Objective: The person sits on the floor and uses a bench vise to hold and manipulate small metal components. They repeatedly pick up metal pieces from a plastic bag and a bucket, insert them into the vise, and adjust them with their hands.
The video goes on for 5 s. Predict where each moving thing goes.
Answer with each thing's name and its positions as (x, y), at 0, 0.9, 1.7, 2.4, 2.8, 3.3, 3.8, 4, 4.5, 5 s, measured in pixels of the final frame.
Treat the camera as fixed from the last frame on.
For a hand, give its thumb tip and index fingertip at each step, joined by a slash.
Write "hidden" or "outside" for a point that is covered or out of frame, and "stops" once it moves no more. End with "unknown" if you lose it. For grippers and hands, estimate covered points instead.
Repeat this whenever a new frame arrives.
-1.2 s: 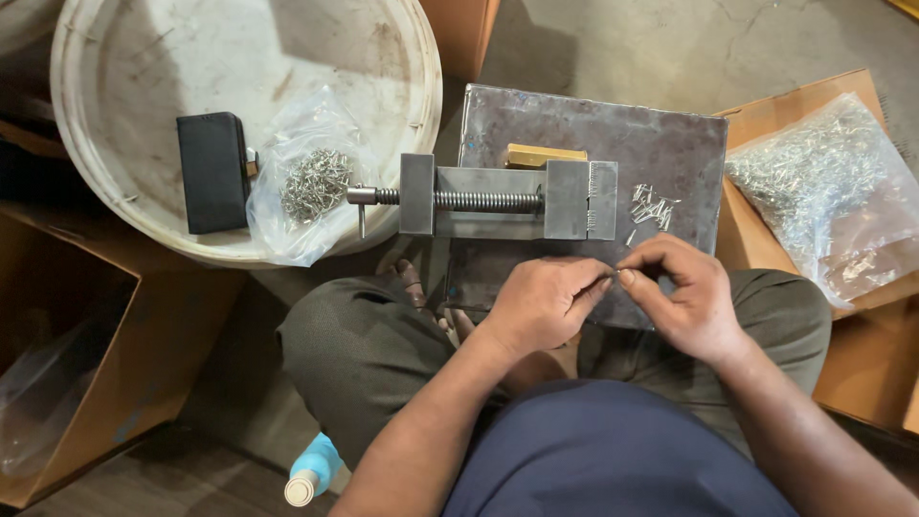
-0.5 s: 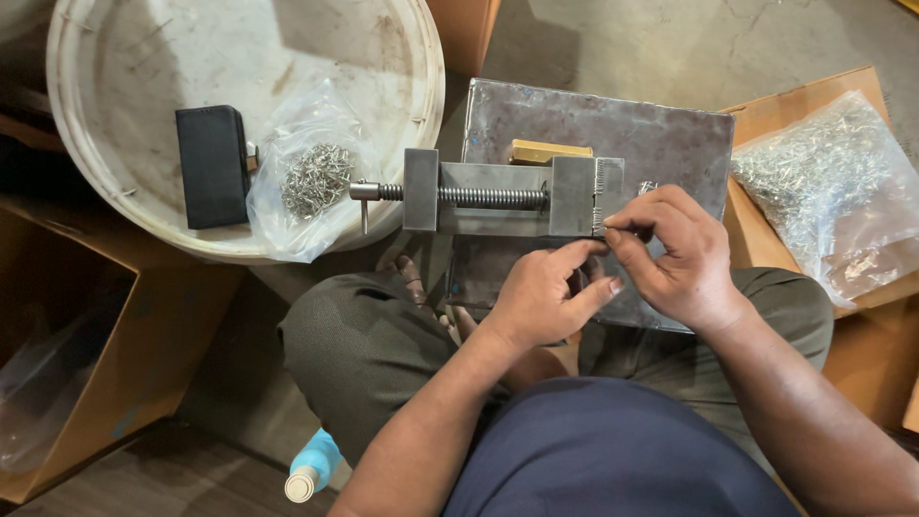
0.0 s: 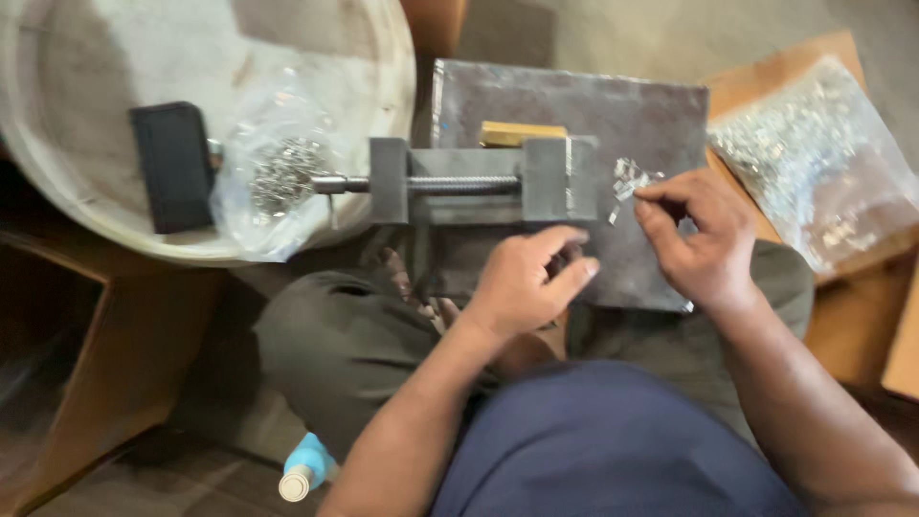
small silver metal pin: hidden hidden (607, 232) (597, 260) (599, 254) (580, 216) (575, 217) (575, 220) hidden hidden
left hand: (592, 269)/(582, 245) (610, 287)/(601, 266) (597, 268)/(593, 248) (597, 271)/(591, 265) (592, 266)/(590, 260) (596, 270)/(588, 240) (597, 272)/(590, 242) stops
right hand: (640, 207)/(643, 195) (622, 248)/(630, 243) (629, 242)/(629, 226) (617, 258)/(608, 260) (609, 256)/(611, 249) (595, 219)/(599, 207) (589, 222)/(591, 209) (613, 212)/(611, 198) (666, 208)/(668, 192) (666, 181)/(671, 167)

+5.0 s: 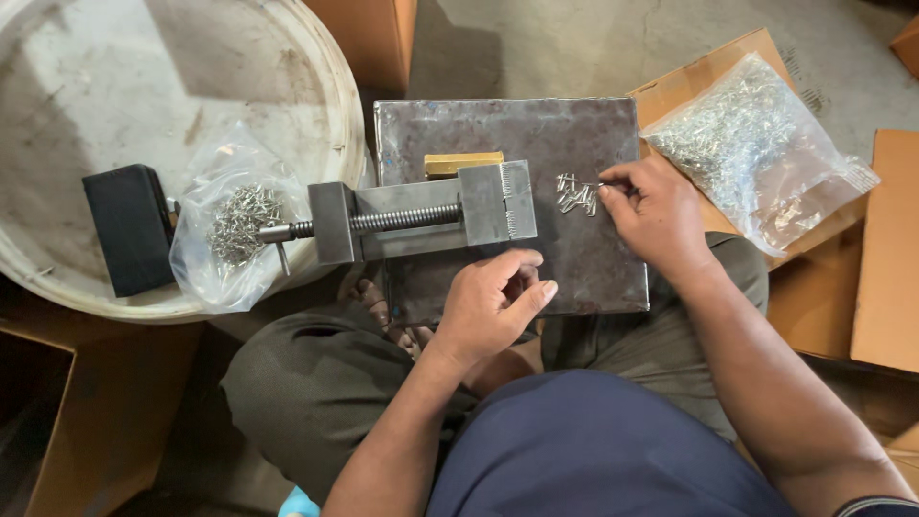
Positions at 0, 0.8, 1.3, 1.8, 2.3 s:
small silver metal pin: hidden hidden (580, 215) (563, 243) (555, 274)
left hand: (550, 287)/(539, 262) (554, 291)/(543, 264) (554, 291)/(543, 265) (557, 291)/(546, 265) (552, 287)/(549, 287)
right hand: (606, 190)/(609, 176) (604, 191)/(606, 179) (584, 230)/(585, 212) (578, 257)/(569, 244) (562, 290)/(561, 263)

